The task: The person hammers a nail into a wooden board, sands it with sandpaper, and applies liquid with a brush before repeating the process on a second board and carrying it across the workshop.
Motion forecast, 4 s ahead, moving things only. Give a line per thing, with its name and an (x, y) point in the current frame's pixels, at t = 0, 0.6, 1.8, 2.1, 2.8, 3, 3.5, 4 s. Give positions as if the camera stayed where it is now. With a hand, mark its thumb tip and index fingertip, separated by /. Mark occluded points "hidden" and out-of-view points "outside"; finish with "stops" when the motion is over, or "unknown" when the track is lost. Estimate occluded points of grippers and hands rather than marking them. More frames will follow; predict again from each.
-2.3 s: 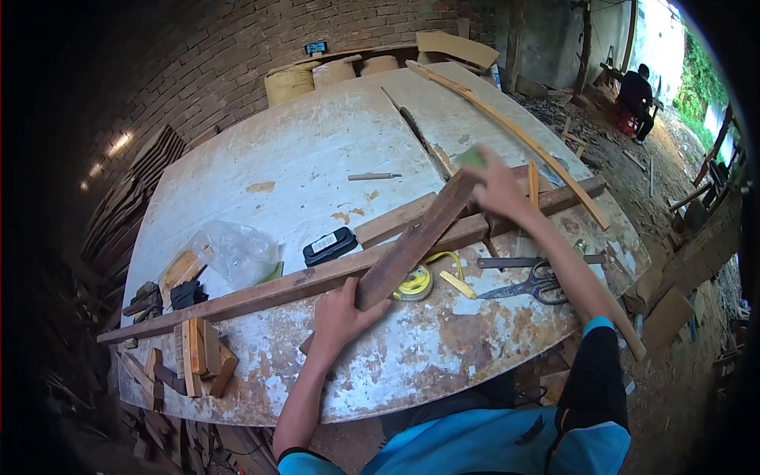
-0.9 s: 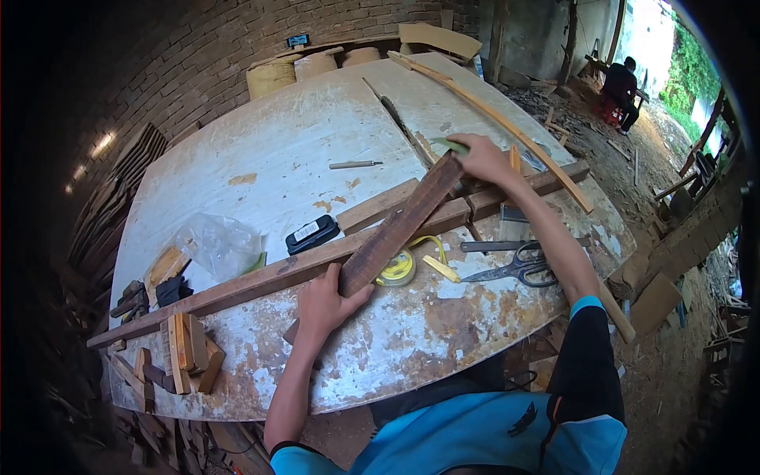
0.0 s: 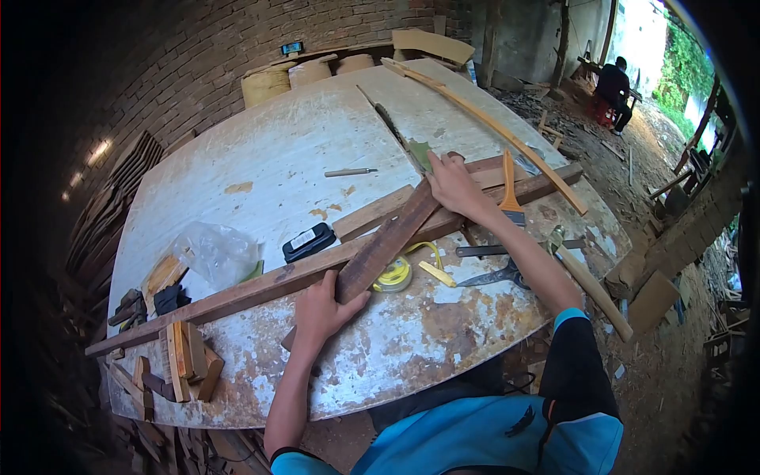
dark brown wooden board: (385, 247) (380, 250) (385, 245) (370, 241) stops
green sandpaper piece: (422, 154) (450, 154) (420, 183) (433, 133) (444, 141) (444, 141) (445, 142) (421, 185)
left hand: (369, 296)/(336, 282) (369, 297)/(337, 283) (368, 293)/(336, 274) (355, 289)/(328, 273) (347, 285)/(339, 288) stops
right hand: (430, 176)/(432, 153) (473, 185)/(442, 156) (434, 210)/(407, 196) (453, 164)/(427, 134) (453, 175)/(433, 144) (454, 177)/(436, 145) (454, 177)/(434, 143) (441, 215)/(403, 190)

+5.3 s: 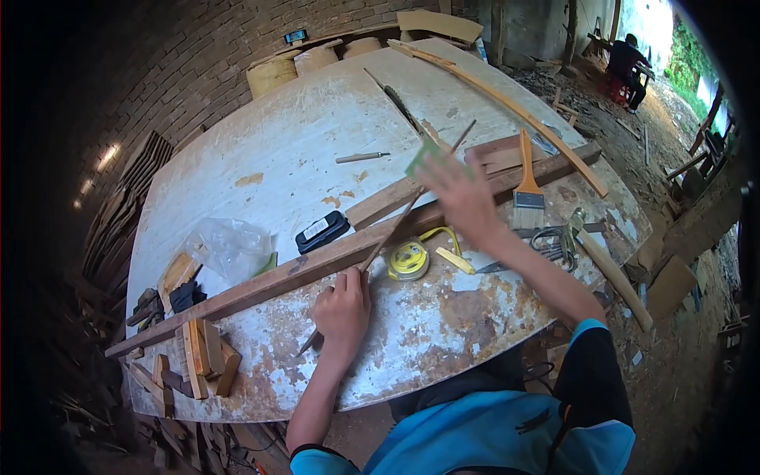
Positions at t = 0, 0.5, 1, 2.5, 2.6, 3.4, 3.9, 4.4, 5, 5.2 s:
dark brown wooden board: (391, 232) (380, 229) (374, 230) (376, 229) (375, 231) (378, 230) (380, 225) (374, 234) stops
green sandpaper piece: (425, 158) (433, 117) (416, 152) (413, 138) (404, 164) (429, 119) (441, 123) (395, 190) (399, 238) (401, 193)
left hand: (364, 277)/(354, 282) (364, 273)/(337, 261) (368, 279)/(334, 269) (372, 291)/(342, 281) (371, 290)/(340, 279) (368, 295)/(342, 274) stops
right hand: (446, 190)/(419, 167) (450, 151)/(426, 126) (447, 174)/(407, 160) (442, 166)/(403, 145) (438, 171)/(396, 154) (447, 145)/(418, 121) (448, 145)/(430, 118) (418, 217)/(396, 205) (404, 254)/(368, 222) (399, 199)/(381, 175)

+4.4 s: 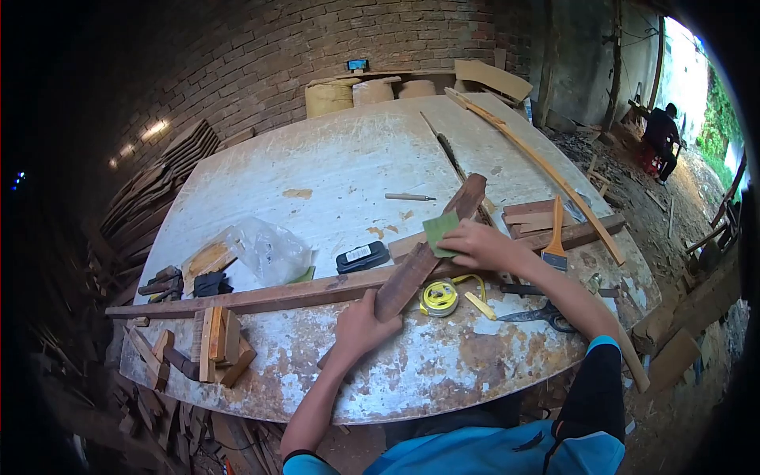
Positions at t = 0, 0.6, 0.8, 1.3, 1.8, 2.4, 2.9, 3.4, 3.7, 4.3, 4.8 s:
green sandpaper piece: (442, 233) (437, 276) (446, 237) (459, 195) (464, 197) (469, 191) (447, 235) (446, 220) (431, 239) (407, 284) (392, 290)
left hand: (399, 321)/(376, 298) (399, 320)/(375, 297) (397, 319)/(375, 295) (398, 324)/(376, 299) (398, 321)/(376, 295) (398, 322)/(376, 297) (400, 317)/(378, 293) (399, 321)/(377, 296) (400, 322)/(377, 296) (404, 315)/(377, 289) (373, 298)/(375, 272)
right hand: (457, 260)/(441, 246) (438, 291)/(412, 257) (443, 242)/(430, 217) (451, 215)/(445, 194) (454, 210)/(455, 185) (453, 214)/(455, 191) (443, 233)/(437, 204) (437, 234)/(440, 201) (425, 251)/(420, 224) (395, 298)/(389, 269) (419, 229)/(430, 206)

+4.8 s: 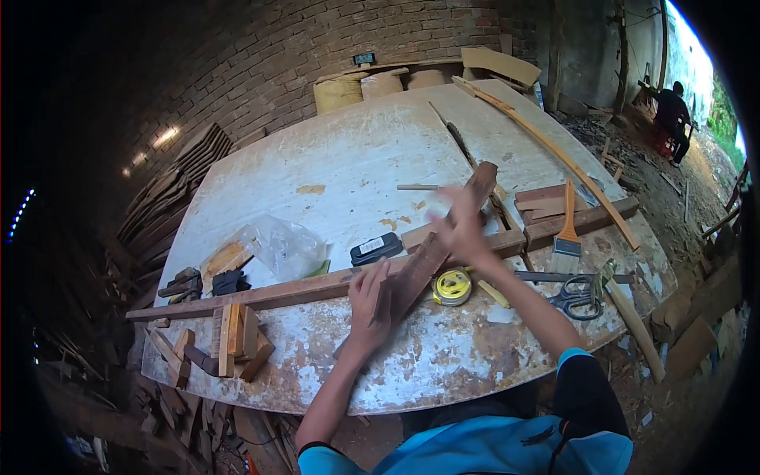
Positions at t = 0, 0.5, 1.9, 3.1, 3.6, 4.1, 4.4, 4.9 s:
dark brown wooden board: (425, 259) (438, 250) (543, 291) (521, 266) (529, 252) (542, 272) stops
green sandpaper piece: (404, 280) (386, 288) (531, 303) (421, 293) (387, 304) (395, 306) (422, 311) (408, 304)
left hand: (385, 289)/(386, 263) (403, 308)/(386, 260) (561, 388)/(555, 253) (480, 338)/(453, 254) (407, 329)/(394, 282) (421, 328)/(407, 278) (452, 347)/(434, 277) (430, 328)/(415, 276)
right hand: (428, 219)/(438, 195) (504, 164)/(484, 160) (687, 281)/(674, 199) (663, 208)/(645, 160) (653, 187)/(641, 135) (679, 236)/(675, 158) (680, 240)/(677, 169) (678, 234)/(675, 157)

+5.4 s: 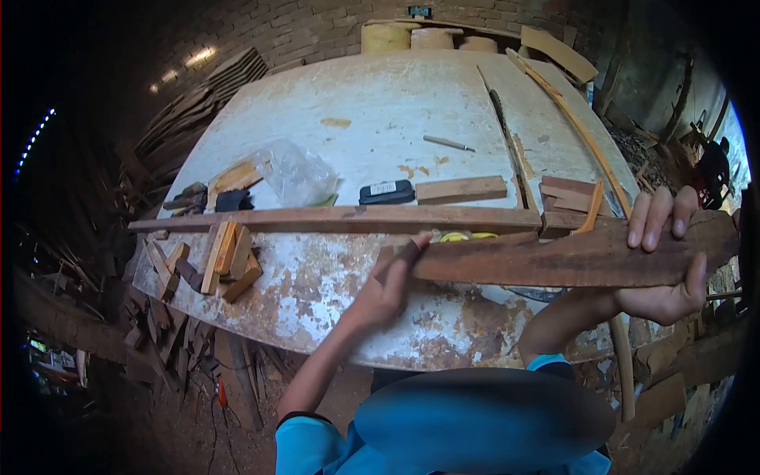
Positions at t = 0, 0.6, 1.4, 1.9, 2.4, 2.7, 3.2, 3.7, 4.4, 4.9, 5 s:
dark brown wooden board: (556, 260) (559, 258) (549, 309) (527, 319) (543, 327) (553, 321) (536, 312) (547, 309) (512, 302) (511, 314) (507, 313)
green sandpaper piece: (404, 259) (401, 253) (375, 236) (440, 264) (396, 246) (405, 252) (419, 262) (424, 271) (405, 250) (399, 258) (392, 255)
left hand: (403, 257)/(424, 236) (407, 251)/(424, 232) (383, 230)/(400, 225) (447, 281)/(457, 243) (415, 259)/(412, 252) (427, 295)/(428, 229) (446, 297)/(440, 249) (441, 303)/(452, 248) (410, 271)/(416, 227) (410, 277)/(415, 234) (398, 270)/(406, 235)

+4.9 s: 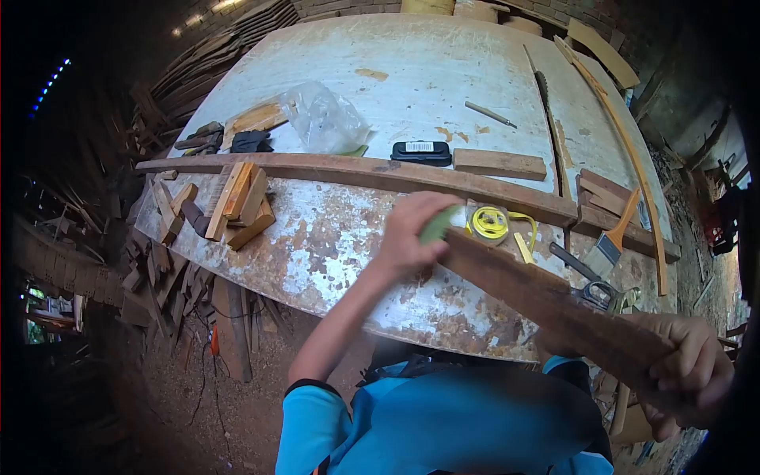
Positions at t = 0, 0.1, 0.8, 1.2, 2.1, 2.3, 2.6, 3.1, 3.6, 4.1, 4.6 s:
dark brown wooden board: (558, 309) (559, 308) (578, 303) (598, 263) (603, 220) (600, 216) (561, 186) (490, 196) (481, 203) (477, 201) (482, 194)
green sandpaper piece: (438, 224) (430, 220) (540, 266) (455, 241) (666, 230) (568, 221) (472, 203) (454, 198) (429, 228) (549, 167) (515, 184)
left hand: (451, 248)/(456, 201) (439, 238)/(445, 201) (538, 318)/(551, 224) (462, 268)/(461, 207) (656, 307)/(677, 197) (559, 286)/(585, 191) (470, 212)/(487, 174) (452, 237)/(444, 186) (432, 248)/(421, 187) (445, 246)/(428, 204) (451, 243)/(433, 201)

